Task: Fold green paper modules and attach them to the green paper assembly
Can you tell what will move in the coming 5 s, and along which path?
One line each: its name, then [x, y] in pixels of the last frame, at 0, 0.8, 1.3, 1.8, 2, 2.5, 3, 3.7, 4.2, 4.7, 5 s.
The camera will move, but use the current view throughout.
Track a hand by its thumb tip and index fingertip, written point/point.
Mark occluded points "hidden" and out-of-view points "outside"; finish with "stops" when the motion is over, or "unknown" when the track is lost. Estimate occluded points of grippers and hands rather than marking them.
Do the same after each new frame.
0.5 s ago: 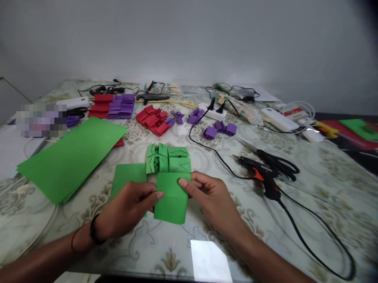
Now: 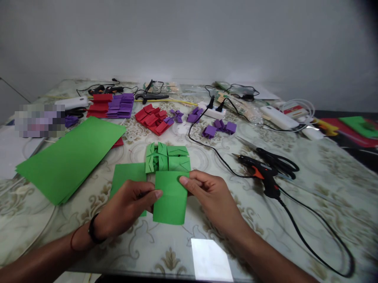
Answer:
small creased green paper sheet: [171, 197] [170, 198] [167, 194] [165, 187] [163, 186] [161, 183] [161, 181] [166, 199] stops
left hand: [163, 191]/[144, 209] [164, 192]/[144, 211] [159, 187]/[143, 208] [157, 182]/[141, 201] [155, 180]/[141, 199] [153, 178]/[139, 196] [152, 178]/[138, 196] [163, 196]/[152, 209] [165, 198]/[151, 212] [161, 194]/[142, 208] [162, 197]/[138, 209]
right hand: [177, 176]/[192, 193] [180, 174]/[184, 190] [170, 185]/[183, 201] [169, 185]/[181, 205] [166, 188]/[178, 208] [162, 194]/[177, 217] [171, 183]/[180, 199] [177, 190]/[193, 210] [177, 185]/[190, 204] [177, 183]/[185, 192] [179, 181]/[186, 192]

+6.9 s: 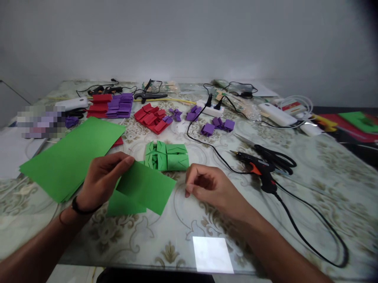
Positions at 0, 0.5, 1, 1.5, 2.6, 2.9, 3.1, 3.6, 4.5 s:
small creased green paper sheet: [146, 187] [161, 201] [159, 208] [161, 201] [167, 206] [159, 209] [153, 197] [157, 188] [157, 192]
left hand: [135, 161]/[132, 176] [160, 184]/[159, 196] [159, 189]/[157, 197] [159, 186]/[160, 192] [163, 198]/[164, 197] [160, 194]/[155, 203] [150, 179]/[145, 187] [151, 171]/[151, 180] [152, 174]/[153, 183]
right hand: [183, 189]/[189, 190] [171, 193]/[173, 196] [175, 198]/[176, 198] [169, 191]/[170, 191] [172, 200]/[175, 204] [175, 200]/[181, 205] [182, 186]/[189, 191] [167, 202]/[159, 184] [163, 210]/[161, 185]

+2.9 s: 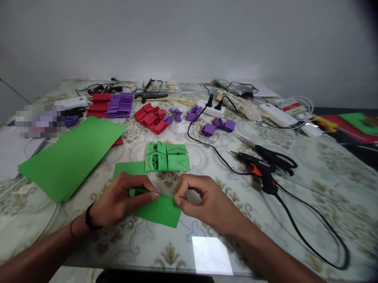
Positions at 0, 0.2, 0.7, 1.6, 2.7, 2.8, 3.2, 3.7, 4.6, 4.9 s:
small creased green paper sheet: [159, 210] [153, 198] [157, 189] [157, 192] [162, 180] [161, 179] [169, 186] [169, 189] [163, 199] [161, 190]
left hand: [160, 195]/[155, 204] [151, 180]/[145, 188] [151, 172]/[152, 180] [153, 174]/[153, 183] [152, 180]/[151, 161] [150, 178]/[149, 168] [159, 186]/[155, 194] [141, 173]/[155, 182] [160, 189]/[159, 195] [150, 180]/[153, 185]
right hand: [175, 201]/[182, 206] [183, 187]/[189, 192] [167, 203]/[159, 185] [164, 211]/[161, 185] [170, 183]/[183, 191] [173, 180]/[182, 186] [174, 182]/[174, 179] [186, 187]/[178, 185] [173, 191]/[174, 199] [183, 181]/[185, 189]

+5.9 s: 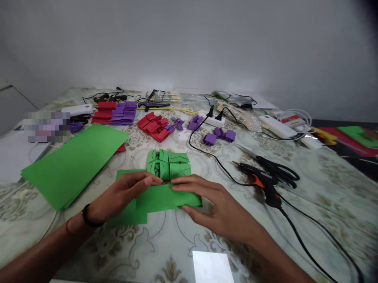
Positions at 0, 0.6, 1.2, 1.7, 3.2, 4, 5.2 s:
small creased green paper sheet: [167, 197] [168, 207] [171, 205] [166, 219] [161, 214] [167, 225] [169, 253]
left hand: [153, 179]/[161, 184] [158, 195]/[170, 186] [161, 202]/[169, 199] [160, 201]/[164, 195] [160, 194]/[139, 202] [164, 202]/[141, 206] [171, 220]/[150, 226]
right hand: [181, 205]/[171, 191] [180, 198]/[170, 191] [187, 203]/[172, 197] [170, 211]/[171, 205] [166, 210]/[178, 213] [162, 209]/[174, 215] [162, 206]/[173, 219]

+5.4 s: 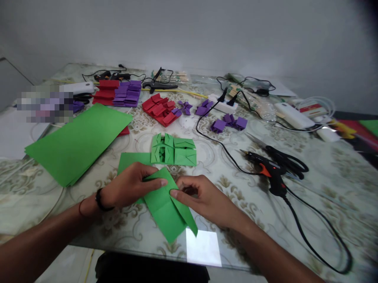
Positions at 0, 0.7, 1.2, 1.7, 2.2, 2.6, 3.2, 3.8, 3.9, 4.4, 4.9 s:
small creased green paper sheet: [167, 204] [168, 200] [156, 186] [161, 187] [161, 187] [168, 197] [167, 203] [157, 188] [155, 186] [169, 202] [166, 207]
left hand: [168, 182]/[146, 188] [167, 185]/[141, 188] [157, 169]/[149, 176] [161, 173]/[146, 181] [161, 171]/[144, 181] [169, 184]/[152, 191] [169, 187]/[168, 191] [157, 169]/[155, 172] [157, 168]/[155, 171] [170, 184]/[170, 187] [171, 187]/[173, 191]
right hand: [165, 194]/[181, 201] [166, 192]/[182, 200] [174, 191]/[181, 196] [175, 186]/[184, 198] [176, 186]/[182, 197] [174, 188]/[176, 194] [172, 192]/[176, 199] [190, 180]/[194, 188] [193, 175]/[197, 184] [178, 185]/[176, 191] [178, 191]/[177, 194]

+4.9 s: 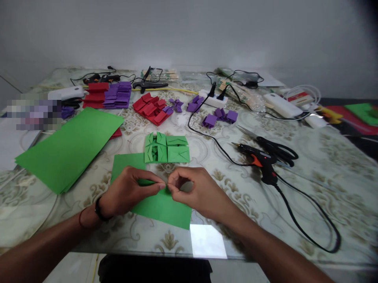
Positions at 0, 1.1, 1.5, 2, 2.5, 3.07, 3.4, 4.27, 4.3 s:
small creased green paper sheet: [161, 206] [165, 198] [171, 200] [168, 195] [167, 207] [155, 192] [158, 196] [172, 199] [172, 197]
left hand: [164, 185]/[167, 189] [163, 185]/[164, 188] [153, 181]/[151, 185] [156, 177]/[155, 180] [163, 188]/[164, 193] [151, 174]/[146, 180] [157, 177]/[153, 183] stops
right hand: [171, 189]/[170, 192] [171, 187]/[170, 191] [176, 185]/[179, 189] [174, 182]/[177, 186] [170, 192]/[171, 193] [189, 174]/[192, 176] [178, 169]/[176, 172] [174, 182]/[177, 186] [175, 180]/[177, 181]

